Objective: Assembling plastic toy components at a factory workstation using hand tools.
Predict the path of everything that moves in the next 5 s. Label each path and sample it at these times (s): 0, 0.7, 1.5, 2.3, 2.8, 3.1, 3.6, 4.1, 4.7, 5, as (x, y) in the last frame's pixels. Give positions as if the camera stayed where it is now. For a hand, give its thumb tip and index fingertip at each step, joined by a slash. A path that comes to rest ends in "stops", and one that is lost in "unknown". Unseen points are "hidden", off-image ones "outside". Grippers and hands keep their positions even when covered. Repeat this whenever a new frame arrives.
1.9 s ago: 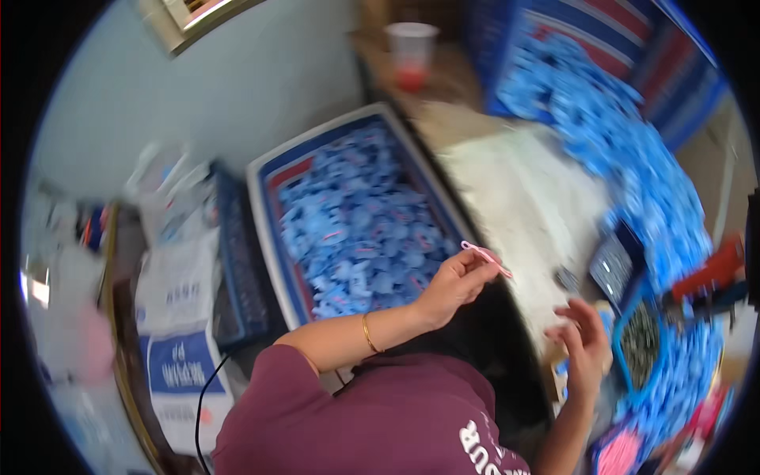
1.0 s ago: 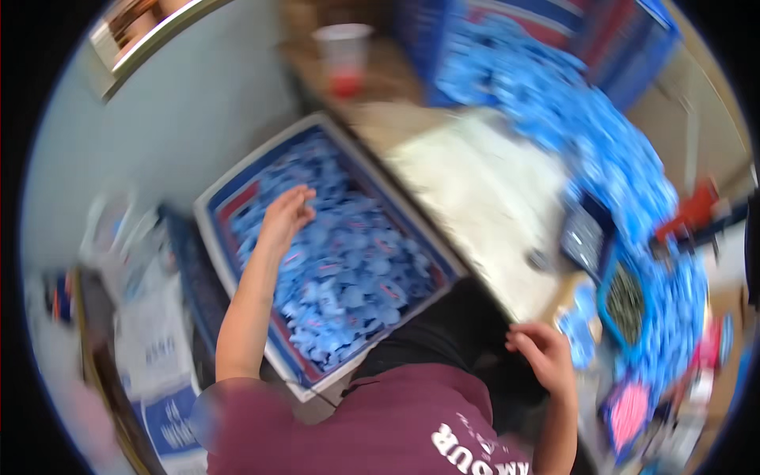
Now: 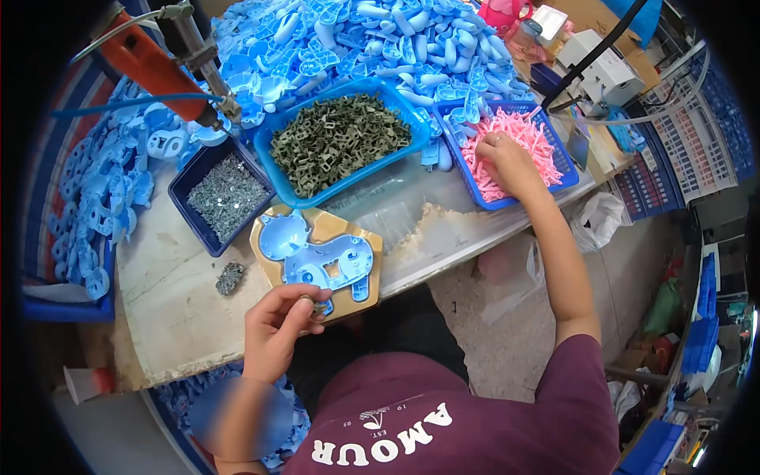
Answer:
orange electric screwdriver: (154, 69) (154, 69) (154, 69) (154, 69) (154, 69) (154, 69) (154, 69) (170, 73) (174, 68) (185, 83)
pink plastic lever: hidden (353, 259) (344, 276) (327, 271) (333, 268) (338, 264) (324, 269) (342, 260) stops
olive green plastic clip: (316, 308) (323, 259) (325, 273) (305, 268) hidden hidden hidden hidden hidden hidden
left hand: (304, 302)/(315, 291) (307, 252)/(320, 244) (312, 267)/(325, 264) (278, 284)/(281, 269) (320, 308)/(314, 282) (322, 308)/(314, 283) (320, 305)/(310, 280) (254, 235)/(252, 230) (247, 212)/(241, 209) (256, 218)/(248, 217)
right hand: (490, 160)/(483, 155) (359, 264)/(357, 259) (347, 282)/(343, 271) (327, 275)/(323, 267) (339, 269)/(330, 260) (355, 262)/(354, 256) (321, 255)/(315, 247) (185, 108)/(186, 32) (194, 155)/(193, 85) (204, 173)/(193, 117)

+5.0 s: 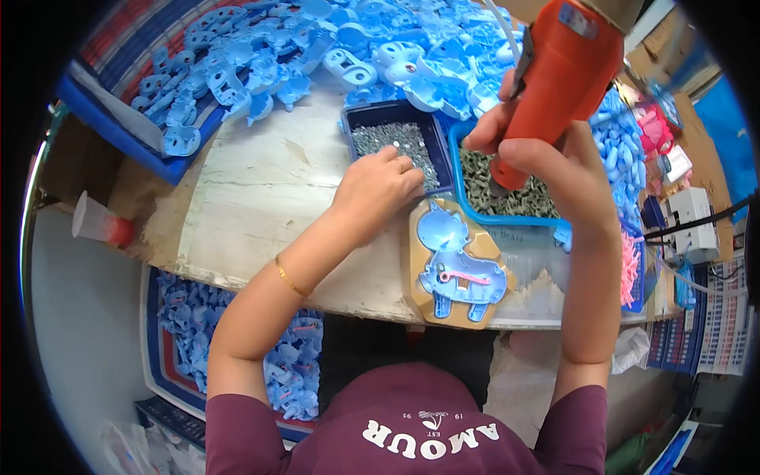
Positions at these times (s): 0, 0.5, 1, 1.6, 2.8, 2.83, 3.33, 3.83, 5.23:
orange electric screwdriver: (558, 85) (543, 153) (550, 164) (577, 194) (568, 203) (567, 201) (325, 34) stops
black pneumatic screwdriver: (501, 136) (501, 136) (501, 136) (501, 136) (501, 136) (501, 136) (547, 124) (588, 115) (558, 168)
left hand: (415, 195)/(408, 189) (451, 266)/(448, 255) (460, 279)/(452, 261) (469, 291)/(467, 271) (467, 298)/(465, 281) (467, 298)/(465, 281) (451, 305)/(458, 283) (434, 307)/(450, 287) (448, 300)/(439, 255)
right hand: (497, 151)/(491, 90) (461, 204)/(466, 158) (466, 223)/(465, 175) (498, 241)/(504, 199) (502, 233)/(517, 214) (502, 231)/(517, 213) (641, 211)/(610, 131) (654, 56)/outside (537, 160)/(549, 100)

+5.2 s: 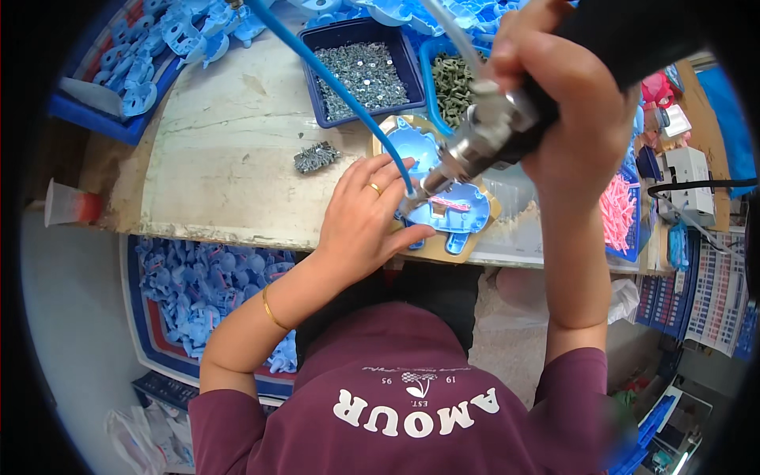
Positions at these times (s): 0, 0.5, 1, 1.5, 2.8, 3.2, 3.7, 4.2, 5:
black pneumatic screwdriver: (552, 89) (564, 33) outside outside outside outside outside hidden outside
pink plastic lever: (446, 203) (461, 214) hidden hidden hidden hidden hidden hidden hidden
blue toy leg piece: hidden hidden hidden (499, 188) (415, 208) (416, 222) stops
bunch of blue toy shells: hidden hidden hidden hidden outside outside outside outside (228, 46)
left hand: (426, 230)/(414, 178) (418, 244)/(415, 230) (212, 338)/(200, 286) (474, 245)/(513, 218) (407, 254)/(422, 235) (304, 137)/(309, 124) (361, 20)/outside outside (238, 6)/outside

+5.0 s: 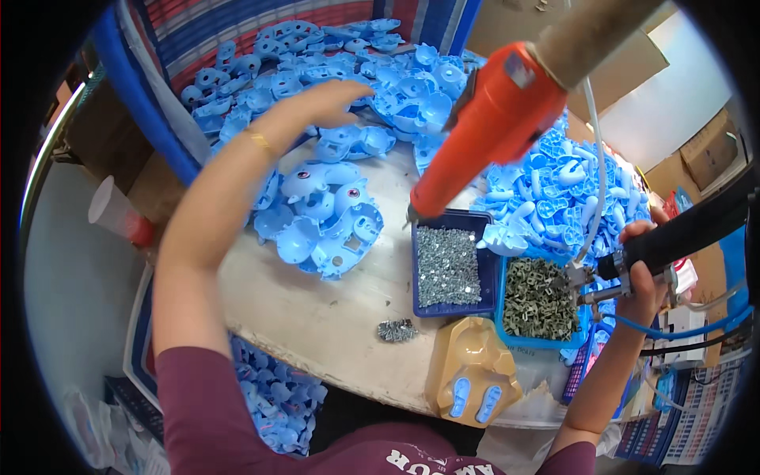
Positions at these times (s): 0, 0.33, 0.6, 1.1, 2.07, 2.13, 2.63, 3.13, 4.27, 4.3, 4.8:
black pneumatic screwdriver: (677, 237) (683, 253) (674, 248) (656, 239) (662, 245) (662, 246) (665, 249) (651, 237) stops
blue toy body shell: hidden hidden hidden (373, 360) (373, 360) (373, 360) (373, 360) (373, 360) (340, 364) (350, 366) (472, 364)
bunch of blue toy shells: (332, 166) (392, 131) (383, 158) (317, 143) (325, 221) stops
left hand: (350, 122)/(373, 91) (406, 152)/(421, 122) (384, 180)/(405, 152) (324, 125)/(326, 82) (339, 205)/(371, 181) (349, 198)/(376, 166) (262, 132)/(264, 122) (247, 111)/(237, 97) (397, 433)/(401, 430) (413, 433)/(422, 424) (440, 413)/(465, 387)
right hand: (637, 268)/(650, 206) (627, 280)/(640, 231) (634, 270)/(639, 240) (624, 274)/(636, 221) (636, 263)/(628, 227) (642, 263)/(627, 226) (621, 273)/(630, 224) (582, 347)/(589, 332) (388, 403)/(383, 364) (395, 408)/(392, 370) (496, 366)/(497, 359)

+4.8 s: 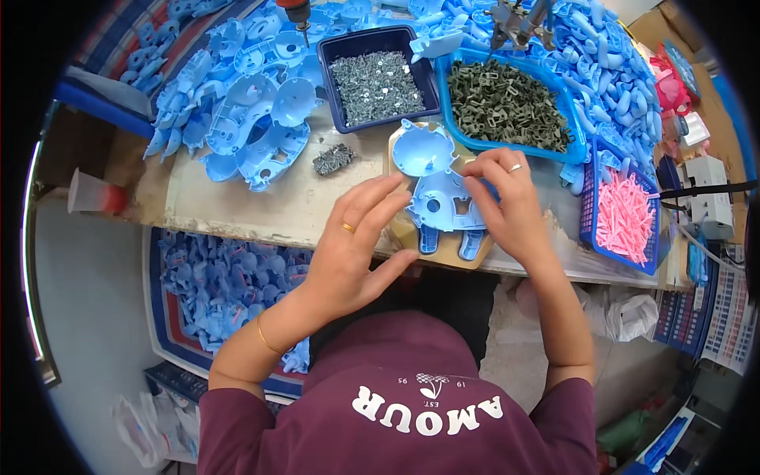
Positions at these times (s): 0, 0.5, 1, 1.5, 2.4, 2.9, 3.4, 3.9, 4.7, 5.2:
pink plastic lever: hidden hidden hidden hidden hidden hidden hidden (471, 205) (456, 211) (436, 215)
blue toy body shell: (437, 188) (454, 190) (446, 199) (452, 199) (447, 195) stops
olive green plastic clip: hidden hidden hidden hidden (536, 100) (485, 190) (454, 184) (460, 180) (451, 195) (427, 200)
left hand: (404, 252)/(409, 196) (442, 290)/(457, 273) (425, 242)/(427, 184) (440, 239)/(451, 182) (449, 238)/(451, 178) (471, 187)/(477, 175) (450, 192)/(456, 172) (456, 165)/(456, 173) (446, 183)/(446, 193) (401, 165)/(405, 155)
right hand: (469, 186)/(467, 176) (481, 235)/(474, 186) (484, 241)/(487, 186) (475, 245)/(483, 190) (533, 94)/(529, 95) (502, 189)/(493, 182) (598, 205)/(608, 203) (500, 211)/(498, 204) (471, 217)/(470, 203) (439, 216)/(444, 208)

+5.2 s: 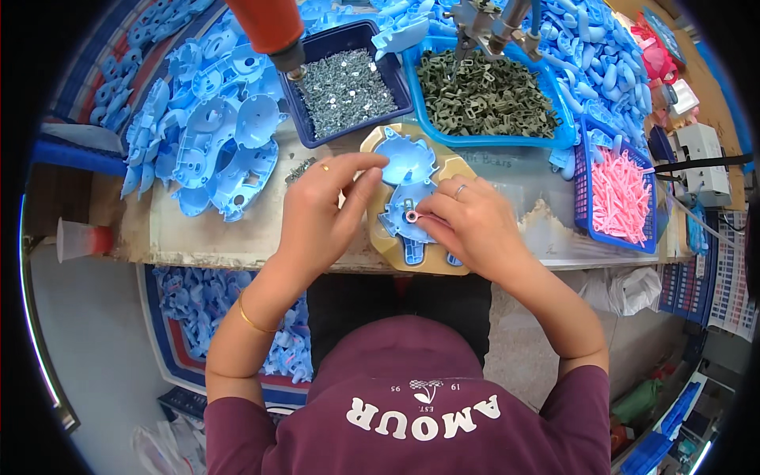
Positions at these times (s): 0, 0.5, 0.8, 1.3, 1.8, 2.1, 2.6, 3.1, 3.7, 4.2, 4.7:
orange electric screwdriver: (268, 24) (268, 24) (268, 24) (268, 24) outside (545, 30) (566, 44) (589, 75) (566, 115) (537, 107) (276, 21)
pink plastic lever: (422, 216) (414, 211) (437, 214) (433, 210) (452, 215) stops
left hand: (374, 174)/(378, 162) (401, 240)/(408, 217) (399, 251)/(413, 221) (399, 244)/(410, 214) (335, 119)/(332, 119) (350, 120)/(345, 115) (421, 190)/(416, 178) (455, 217)/(447, 205) (452, 239)/(453, 219) (449, 240)/(450, 220) (401, 245)/(411, 226)
right hand: (423, 221)/(427, 212) (426, 220)/(425, 208) (460, 220)/(461, 210) (466, 220)/(465, 212) (276, 18)/outside (483, 79)/outside (424, 103)/(441, 28) (465, 121)/(473, 72) (480, 148)/(489, 121) (462, 145)/(468, 108) unknown

